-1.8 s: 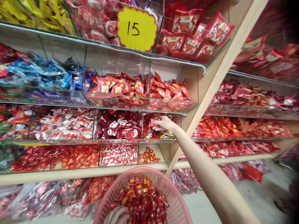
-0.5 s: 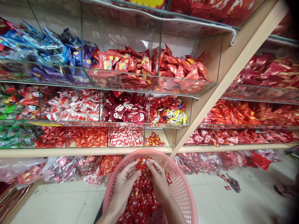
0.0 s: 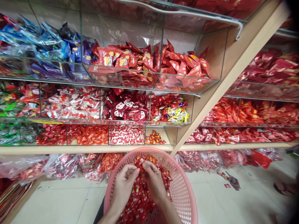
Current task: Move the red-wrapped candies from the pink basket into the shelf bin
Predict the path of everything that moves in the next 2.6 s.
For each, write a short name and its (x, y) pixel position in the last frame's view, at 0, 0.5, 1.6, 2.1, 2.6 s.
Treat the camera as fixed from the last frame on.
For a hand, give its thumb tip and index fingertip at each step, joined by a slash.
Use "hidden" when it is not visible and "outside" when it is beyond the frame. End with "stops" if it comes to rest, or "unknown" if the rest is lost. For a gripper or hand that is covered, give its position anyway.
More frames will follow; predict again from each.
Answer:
red-wrapped candy: (140, 164) (143, 173) (142, 175) (146, 180) (177, 187)
left hand: (139, 169)/(137, 169) (138, 175)/(136, 180) (134, 178)/(132, 181) (142, 173)/(142, 176) (177, 180)/(175, 183)
right hand: (144, 164)/(144, 163) (147, 167)/(147, 167) (147, 174)/(145, 172) (150, 168)/(145, 170) (178, 180)/(176, 172)

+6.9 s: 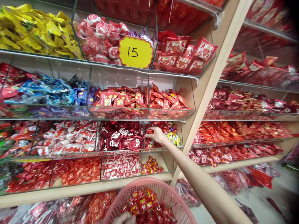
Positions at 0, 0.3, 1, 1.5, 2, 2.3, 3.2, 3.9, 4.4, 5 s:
red-wrapped candy: (150, 131) (155, 133) (146, 197) (143, 202) (146, 205) (144, 210) hidden hidden hidden hidden
right hand: (145, 136)/(145, 131) (149, 136)/(150, 131) (144, 203)/(143, 189) (141, 206)/(141, 194) (142, 207)/(143, 195) (151, 199)/(147, 197) (146, 206)/(144, 205) (149, 206)/(144, 211) (171, 219)/(168, 217) outside

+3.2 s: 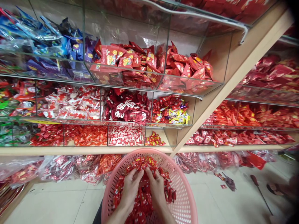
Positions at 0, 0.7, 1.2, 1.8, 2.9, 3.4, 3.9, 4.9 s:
left hand: (144, 171)/(144, 170) (139, 169)/(138, 170) (153, 181)/(152, 180) (168, 212)/(164, 213) (167, 195)/(166, 195) (169, 202)/(168, 194) (163, 205)/(161, 196) unknown
right hand: (147, 169)/(145, 168) (149, 169)/(145, 172) (168, 180)/(165, 178) (168, 211)/(166, 201) (171, 195)/(167, 188) (167, 195)/(164, 186) (168, 192)/(165, 185) (171, 133)/(168, 129)

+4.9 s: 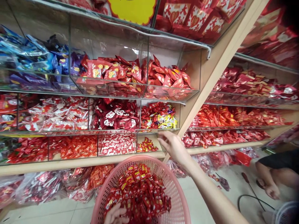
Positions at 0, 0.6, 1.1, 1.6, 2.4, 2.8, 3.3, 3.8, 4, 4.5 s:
small bunch of red-wrapped candies: hidden hidden (145, 137) (138, 171) (139, 175) (139, 174) (139, 170) (135, 167) (136, 165) (138, 170)
red and white wrapped candy: hidden hidden hidden hidden hidden hidden (150, 113) (145, 135) (141, 154) hidden
right hand: (159, 138)/(156, 135) (151, 126)/(150, 128) (145, 133)/(146, 135) (154, 123)/(151, 123) (154, 116)/(152, 119) (156, 116)/(155, 118) (152, 112)/(151, 114) (146, 131)/(147, 133) (139, 150)/(143, 153) (151, 124)/(152, 126)

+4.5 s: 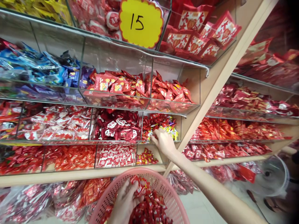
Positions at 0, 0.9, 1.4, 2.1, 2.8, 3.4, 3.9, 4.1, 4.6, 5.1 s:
small bunch of red-wrapped candies: (138, 186) (139, 178) (143, 177) (137, 186) (135, 188) stops
left hand: (140, 182)/(135, 177) (138, 175)/(137, 168) (136, 180)/(136, 174) (135, 186)/(134, 184) (132, 188)/(131, 184) (134, 189)/(133, 186) stops
right hand: (153, 136)/(154, 138) (137, 186)/(137, 170) (142, 180)/(140, 169) (142, 164)/(145, 151) (171, 125)/(170, 128) (173, 127)/(172, 126) (156, 131)/(157, 131) (156, 133)/(158, 132) (154, 136)/(156, 134) (152, 136)/(155, 132)

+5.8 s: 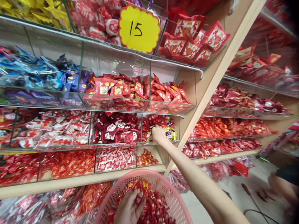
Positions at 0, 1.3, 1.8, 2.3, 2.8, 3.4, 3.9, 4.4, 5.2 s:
small bunch of red-wrapped candies: (139, 193) (139, 186) (143, 197) (141, 193) (140, 196) (139, 195) (148, 218) (152, 220) outside
red and white wrapped candy: hidden (149, 164) (141, 181) (147, 175) (142, 186) hidden hidden hidden hidden
left hand: (137, 192)/(135, 189) (136, 187)/(134, 181) (142, 191)/(143, 190) (140, 191)/(138, 189) (137, 193)/(134, 187) (143, 199)/(140, 195) (152, 220)/(149, 214) (153, 223)/(154, 223) outside
right hand: (151, 138)/(153, 132) (150, 157)/(150, 160) (141, 187)/(141, 187) (144, 167)/(145, 171) (140, 179)/(139, 185) (143, 195)/(141, 187) (153, 219)/(150, 210) (161, 222)/(155, 209) outside/(145, 223)

